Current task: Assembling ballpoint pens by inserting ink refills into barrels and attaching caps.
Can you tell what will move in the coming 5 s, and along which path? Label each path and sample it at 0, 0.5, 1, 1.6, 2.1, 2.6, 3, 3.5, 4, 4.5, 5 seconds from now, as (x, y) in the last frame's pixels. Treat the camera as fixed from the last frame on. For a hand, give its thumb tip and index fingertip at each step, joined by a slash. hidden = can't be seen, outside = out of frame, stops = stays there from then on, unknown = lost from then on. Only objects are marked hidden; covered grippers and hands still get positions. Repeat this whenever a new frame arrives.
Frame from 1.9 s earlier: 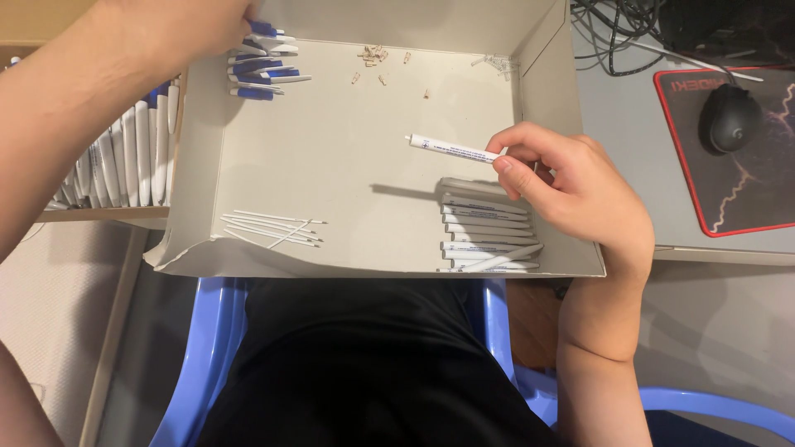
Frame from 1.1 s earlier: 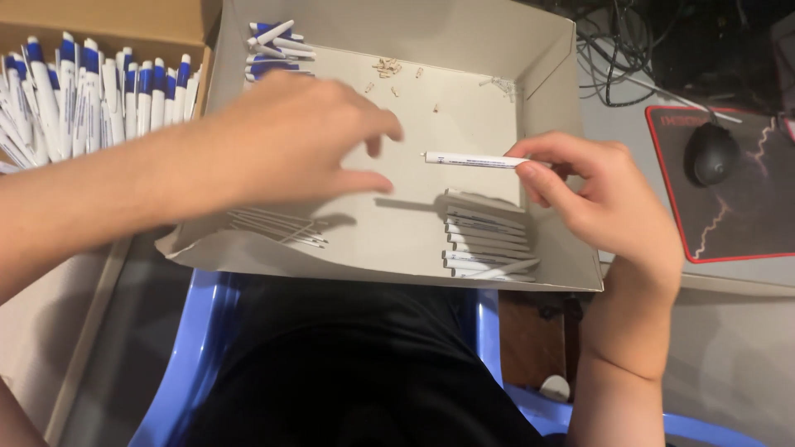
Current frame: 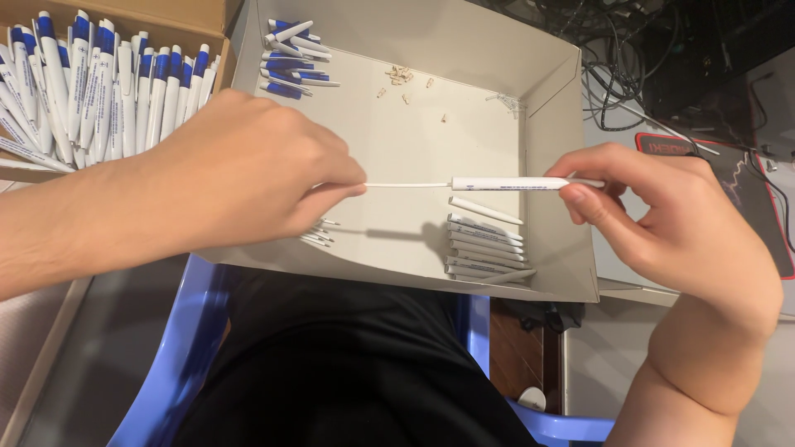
white printed pen barrel: (519, 184) (543, 178) (492, 224) (486, 258) (484, 265) stops
thin white ink refill: (416, 185) (390, 179) (361, 161) (365, 170) (378, 186) (386, 202) (332, 191) (292, 214) stops
small metal spring: hidden (443, 179) (416, 158) (419, 169) (432, 188) (445, 212) hidden hidden hidden hidden hidden
white printed pen barrel: hidden hidden hidden hidden hidden hidden hidden hidden hidden (151, 125) (150, 105)
blue and white pen cap: hidden hidden hidden hidden hidden hidden hidden hidden hidden (159, 54) (155, 33)
left hand: (347, 182)/(305, 202) (281, 158)/(252, 190) (267, 152)/(242, 180) (278, 156)/(239, 185) (276, 166)/(252, 193) (289, 177)/(265, 204) (251, 172)/(228, 194) (231, 174)/(216, 189) (202, 45)/(182, 54) (171, 60)/(150, 44) (163, 38)/(146, 32)
right hand: (570, 190)/(557, 188) (593, 186)/(576, 185) (526, 229)/(517, 223) (516, 271)/(523, 271) (480, 232)/(469, 183) (459, 216)/(459, 218) (515, 120)/(514, 128) (543, 82)/(541, 97) (521, 107)/(526, 114) (501, 181)/(500, 180) (497, 171)/(500, 177)

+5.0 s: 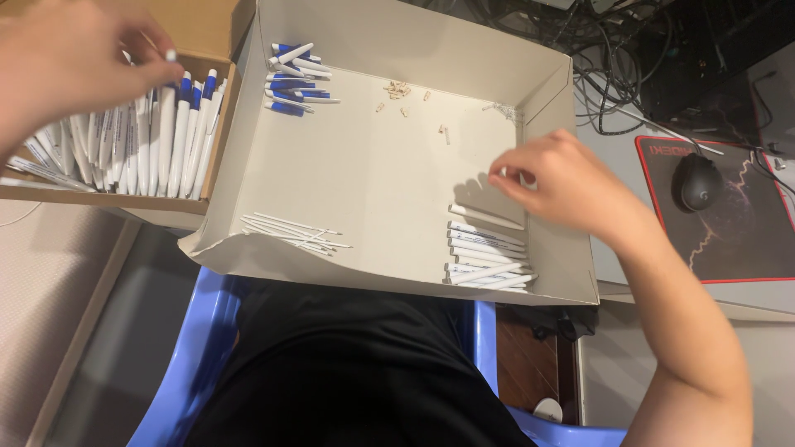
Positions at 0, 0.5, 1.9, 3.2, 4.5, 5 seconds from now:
white printed pen barrel: (165, 130) (189, 48) (310, 119) (443, 178) (451, 190) (457, 186)
blue and white pen cap: (170, 65) hidden (248, 60) (372, 167) (386, 185) (391, 182)
left hand: (177, 69)/(162, 64) outside/(87, 32) (265, 71)/(234, 47) (381, 183)/(381, 170) (379, 192)/(385, 194) (381, 185)/(380, 196)
right hand: (494, 180)/(498, 186) (458, 144)/(457, 121) (454, 132)/(458, 124) (466, 190)/(459, 184) (472, 192)/(463, 210) (476, 183)/(459, 197)

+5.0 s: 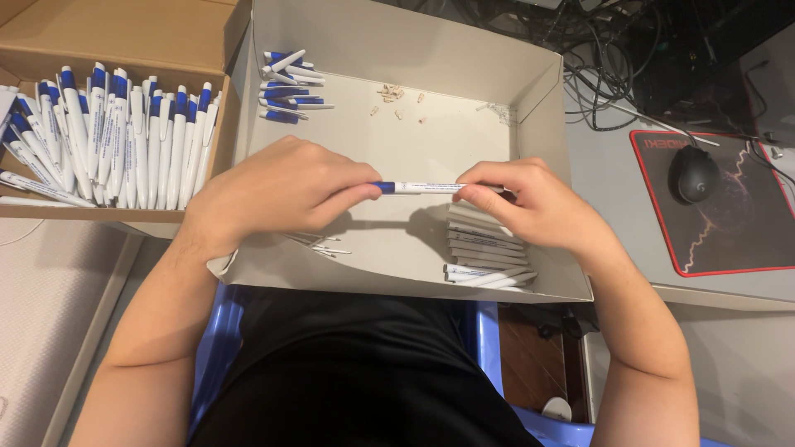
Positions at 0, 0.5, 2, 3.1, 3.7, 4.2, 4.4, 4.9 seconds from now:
left hand: (371, 192)/(371, 202) (369, 191)/(354, 210) (366, 192)/(351, 212) stops
right hand: (466, 185)/(450, 200) (468, 189)/(466, 209) (466, 199)/(457, 200) (470, 195)/(460, 208) (469, 198)/(457, 208) (467, 195)/(455, 214) (466, 204)/(449, 203) (464, 205)/(449, 203)

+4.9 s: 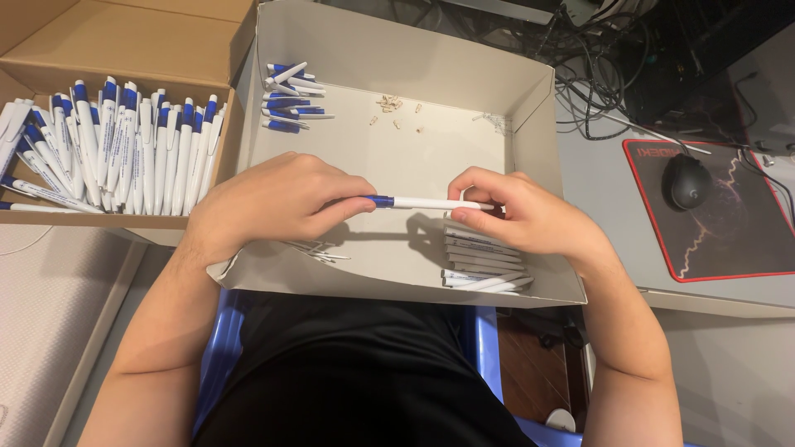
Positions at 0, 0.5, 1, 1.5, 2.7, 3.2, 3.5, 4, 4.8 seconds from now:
white printed pen barrel: (445, 204) (444, 204) (445, 202) (445, 201) (468, 165) (489, 147) (477, 164) stops
blue and white pen cap: (380, 201) (379, 201) (377, 199) (383, 199) (373, 168) (370, 145) (390, 90) (404, 91) (333, 73)
left hand: (369, 201)/(350, 220) (368, 203)/(352, 220) (365, 202)/(357, 218) (366, 195)/(355, 219) (351, 168)/(373, 163) (346, 146)/(363, 142) (368, 83)/(373, 86) (366, 75)/(376, 85) (313, 71)/(324, 64)
right hand: (460, 210)/(445, 208) (460, 207)/(441, 206) (464, 202)/(443, 209) (458, 204)/(439, 200) (484, 179)/(463, 175) (504, 165)/(489, 160) (492, 180)/(486, 176) (490, 184)/(487, 183) (490, 185)/(488, 184)

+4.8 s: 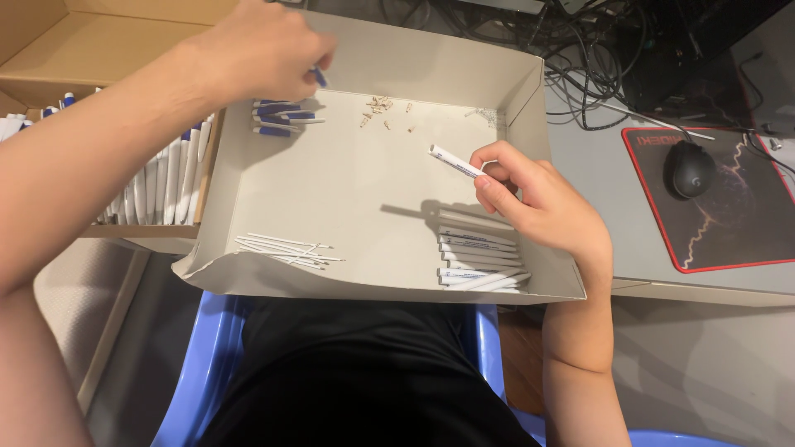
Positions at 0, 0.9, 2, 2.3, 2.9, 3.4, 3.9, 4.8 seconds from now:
white printed pen barrel: (466, 168) (462, 179) (456, 185) (455, 187) (455, 187) (457, 186) (458, 186) (473, 251)
blue and white pen cap: (318, 76) (283, 78) (273, 78) stops
thin white ink refill: hidden hidden hidden hidden (410, 189) (393, 183) (361, 183) (339, 183)
small metal spring: hidden hidden hidden hidden hidden hidden (395, 186) (374, 189)
left hand: (301, 74)/(313, 67) (244, 66)/(248, 80) (393, 187)/(400, 187) (392, 188)/(396, 188) (392, 188)/(393, 189) (333, 179)/(341, 181) (293, 181)/(306, 175) (274, 179)/(271, 190)
right hand: (481, 183)/(479, 181) (479, 187)/(471, 187) (476, 188)/(453, 187) (476, 189)/(452, 188) (476, 189)/(455, 188) (477, 189)/(456, 186) (477, 188)/(455, 186) (487, 257)/(493, 255)

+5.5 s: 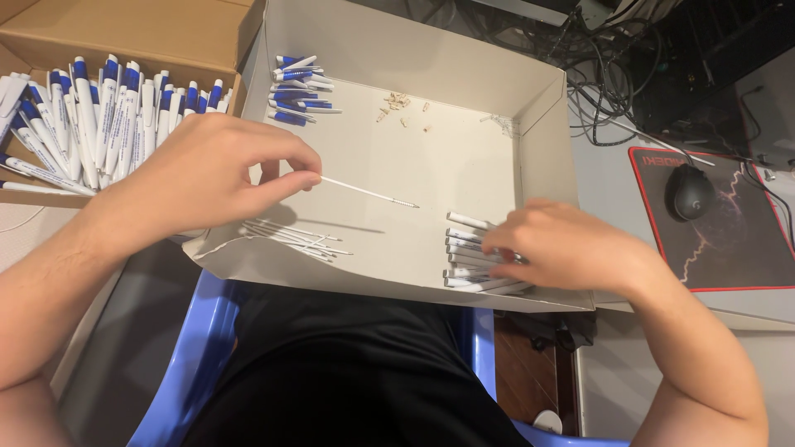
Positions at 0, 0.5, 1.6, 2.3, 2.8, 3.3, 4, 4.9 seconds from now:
thin white ink refill: (366, 191) (381, 203) (290, 234) stops
small metal spring: (404, 202) (422, 214) hidden hidden hidden hidden hidden hidden
complete blue and white ballpoint pen: hidden hidden hidden (143, 136) (143, 136) (143, 136) (145, 138) (366, 147)
left hand: (311, 175)/(307, 185) (328, 188)/(326, 195) (276, 222)/(243, 214) (146, 127)/(141, 98) (154, 121)/(146, 106) (153, 106)/(134, 88) (145, 103)/(142, 91) (309, 148)/(274, 134)
right hand: (492, 272)/(508, 263) (436, 221)/(436, 222) (517, 123)/(523, 134) (487, 173)/(485, 174) (472, 209)/(470, 208) (475, 209)/(472, 208) (480, 205)/(474, 208) (522, 177)/(502, 164)

